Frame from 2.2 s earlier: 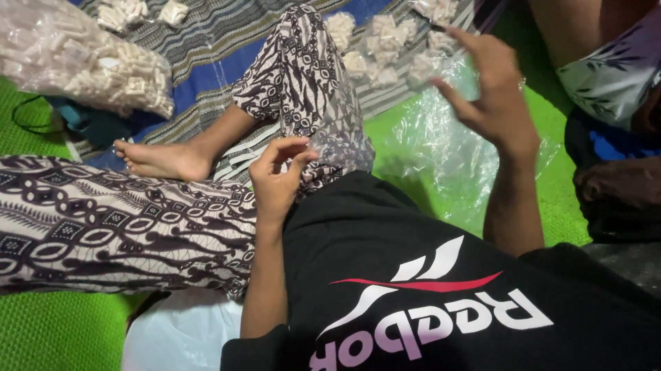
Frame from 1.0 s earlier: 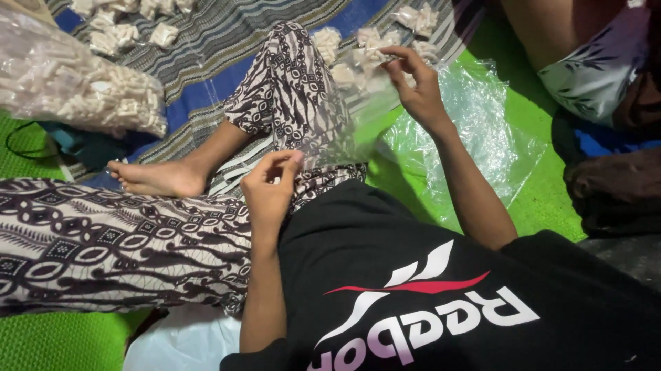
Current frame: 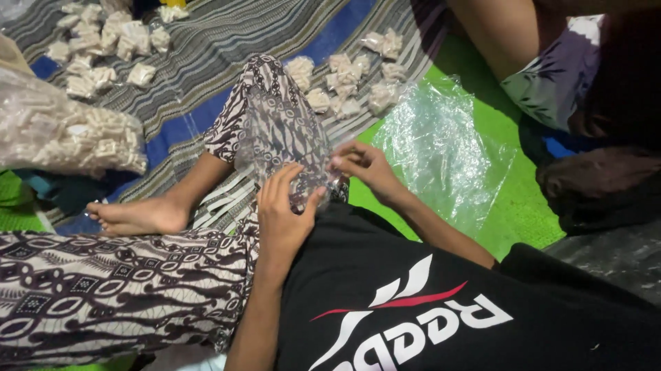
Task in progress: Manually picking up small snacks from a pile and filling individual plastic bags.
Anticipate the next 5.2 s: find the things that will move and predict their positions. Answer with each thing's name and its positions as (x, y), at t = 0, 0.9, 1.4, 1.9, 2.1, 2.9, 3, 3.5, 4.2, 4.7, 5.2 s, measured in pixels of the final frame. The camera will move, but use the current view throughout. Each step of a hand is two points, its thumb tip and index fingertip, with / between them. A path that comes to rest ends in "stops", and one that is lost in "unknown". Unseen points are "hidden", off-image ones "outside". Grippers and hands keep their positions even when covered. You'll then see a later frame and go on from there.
clear plastic bag: (287, 144) (290, 153) (292, 146) (284, 141) (297, 145) (300, 149) (293, 167) (266, 193) (221, 189) (227, 189) (229, 189)
left hand: (326, 189)/(303, 168) (301, 181)/(298, 174) (314, 183)/(312, 178) (334, 191)/(334, 184) (348, 204)/(351, 198) (277, 201)/(220, 165) (253, 209)/(231, 152) (203, 231)/(213, 147) (123, 259)/(136, 178) (136, 254)/(144, 175) (149, 242)/(149, 171)
right hand: (332, 161)/(332, 152) (322, 180)/(333, 173) (337, 157)/(320, 155) (328, 158)/(324, 134) (326, 146)/(324, 121) (317, 125)/(292, 104) (301, 167)/(275, 132) (285, 206)/(254, 191) (354, 117)/(345, 104) (307, 138)/(302, 110) (306, 115)/(301, 96)

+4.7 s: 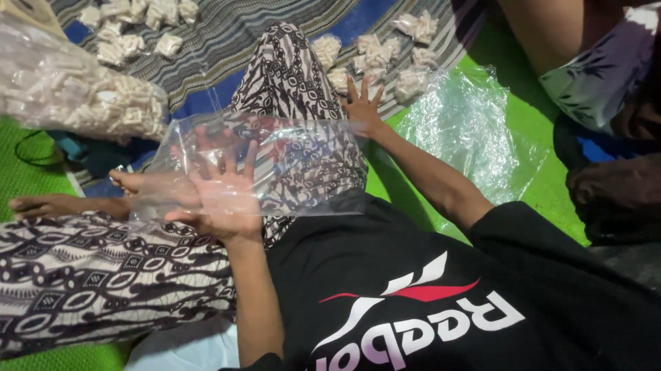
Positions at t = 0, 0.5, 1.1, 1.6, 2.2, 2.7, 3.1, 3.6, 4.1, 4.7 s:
clear plastic bag: (253, 168) (255, 169) (256, 168) (255, 165) (253, 167) (235, 178) (237, 174) (243, 175) (251, 165) (260, 164)
small packet of white snacks: hidden hidden (379, 111) (393, 132) (335, 166) (342, 198) (342, 183) (358, 175) (375, 161) (336, 173)
left hand: (163, 225)/(172, 148) (177, 215)/(178, 144) (169, 224)/(176, 146) (167, 229)/(168, 151) (180, 237)/(172, 153) (156, 241)/(131, 171) (167, 237)/(139, 168) (172, 242)/(168, 158) (195, 235)/(167, 151) (222, 221)/(202, 137)
right hand: (332, 121)/(330, 92) (334, 98)/(330, 77) (365, 127)/(374, 99) (390, 143)/(398, 124) (353, 170)/(338, 151) (348, 193)/(328, 177) (350, 176)/(330, 149) (366, 157)/(352, 151) (388, 145)/(370, 134) (359, 182)/(344, 148)

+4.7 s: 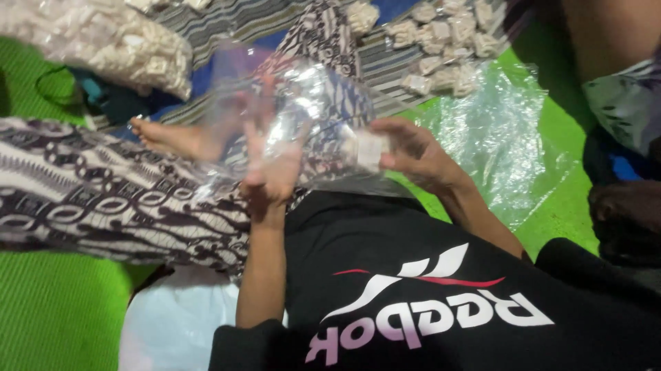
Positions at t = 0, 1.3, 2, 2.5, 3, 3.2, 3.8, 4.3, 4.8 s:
clear plastic bag: (289, 129) (351, 128) (379, 110) (380, 105) (373, 109) (373, 108) (375, 102) (365, 103) (362, 99)
small packet of white snacks: (364, 150) (343, 113) (353, 112) (354, 111) (344, 118) (347, 116) (362, 109) (311, 115) (303, 118)
left hand: (244, 182)/(233, 91) (326, 125)/(317, 96) (337, 134)/(325, 103) (335, 133)/(321, 102) (331, 137)/(332, 129) (328, 134)/(330, 125) (322, 130)/(309, 103) (322, 133)/(299, 90) (315, 125)/(314, 96)
right hand: (386, 163)/(376, 125) (340, 128)/(348, 105) (345, 121)/(351, 104) (349, 114)/(357, 90) (349, 133)/(344, 101) (353, 128)/(354, 98) (367, 120)/(380, 85) (337, 136)/(331, 105) (334, 133)/(329, 123)

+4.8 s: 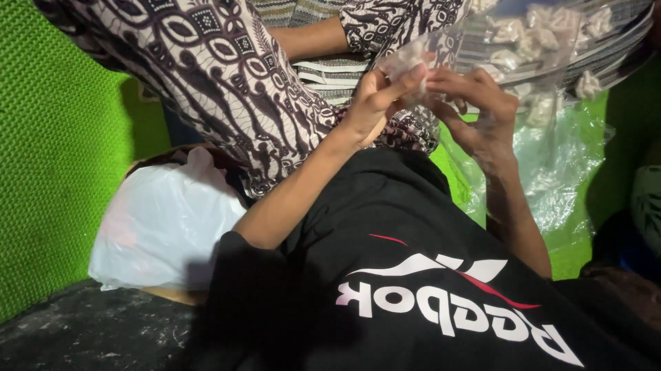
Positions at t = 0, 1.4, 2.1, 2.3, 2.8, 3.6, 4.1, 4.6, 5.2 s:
clear plastic bag: (480, 77) (425, 68) (406, 70) (407, 68) (406, 67) (419, 72) (451, 54) (459, 49) (461, 56)
small packet of white snacks: (407, 68) (354, 41) (329, 39) (336, 37) (333, 35) (354, 45) (383, 55) (386, 59) (396, 63)
small packet of white snacks: hidden (491, 73) (491, 73) (485, 75) (563, 109) (484, 98) (439, 59) (433, 60) (432, 71)
left hand: (420, 80)/(422, 52) (374, 44)/(379, 34) (342, 33)/(343, 20) (346, 32)/(350, 22) (346, 30)/(347, 21) (372, 43)/(373, 32) (408, 57)/(398, 72) (405, 57)/(417, 38) (387, 56)/(400, 36)
right hand: (428, 99)/(434, 85) (396, 107)/(403, 87) (506, 64)/(515, 62) (479, 73)/(489, 75) (554, 132)/(574, 109) (491, 127)/(499, 95) (431, 85)/(442, 50) (425, 92)/(437, 56) (428, 94)/(443, 53)

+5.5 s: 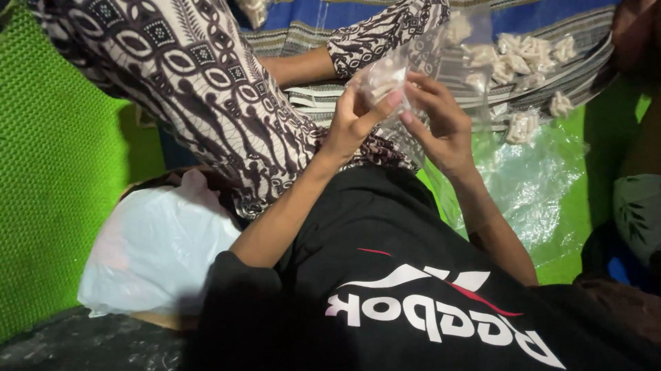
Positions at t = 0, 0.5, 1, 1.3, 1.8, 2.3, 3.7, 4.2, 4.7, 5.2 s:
clear plastic bag: (434, 88) (434, 93) (429, 92) (425, 91) (418, 87) (416, 74) (381, 86) (387, 102) (359, 72) (359, 74)
small packet of white snacks: (374, 88) (373, 87) (371, 89) (364, 88) (358, 86) (353, 73) (314, 73) (328, 72) (289, 72) (293, 69)
small packet of white snacks: (388, 85) (385, 82) (382, 85) (375, 85) (368, 84) (365, 69) (331, 80) (342, 79) (320, 83) (326, 81)
left hand: (396, 102)/(389, 67) (394, 111)/(378, 64) (395, 108)/(372, 56) (392, 105)/(375, 58) (389, 101)/(375, 59) (387, 93)/(380, 63) (344, 88)/(338, 74) (352, 81)/(351, 74) (312, 62)/(310, 64) (318, 61)/(304, 59)
right hand: (402, 116)/(407, 87) (390, 128)/(404, 87) (386, 120)/(399, 85) (378, 128)/(396, 86) (372, 110)/(387, 81) (373, 84)/(386, 71) (360, 105)/(354, 89) (345, 105)/(350, 80) (451, 146)/(482, 115) (483, 156)/(505, 153)

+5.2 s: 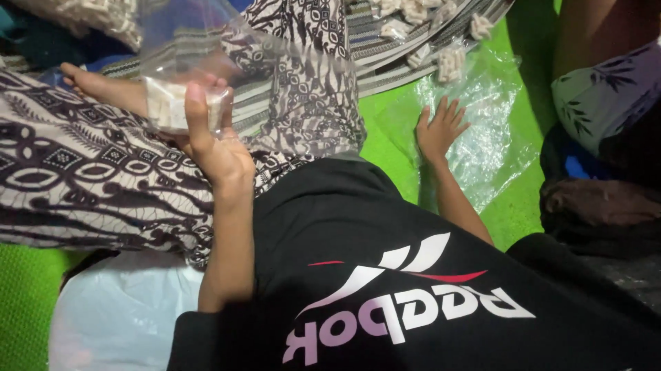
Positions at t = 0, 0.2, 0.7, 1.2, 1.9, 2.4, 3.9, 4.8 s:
small packet of white snacks: (450, 64) (450, 64) (450, 64) hidden hidden outside (397, 128) (368, 62)
left hand: (190, 88)/(181, 86) (193, 89)/(180, 84) (198, 91)/(178, 83) (205, 86)/(181, 86) (198, 86)/(188, 83) (204, 96)/(183, 82) (203, 86)/(197, 83) (209, 91)/(199, 79)
right hand: (424, 107)/(444, 95) (426, 107)/(447, 96) (438, 88)/(471, 72) (395, 66)/(417, 37) (388, 99)/(405, 98) outside (373, 106)/(390, 115) (387, 19)/(384, 17)

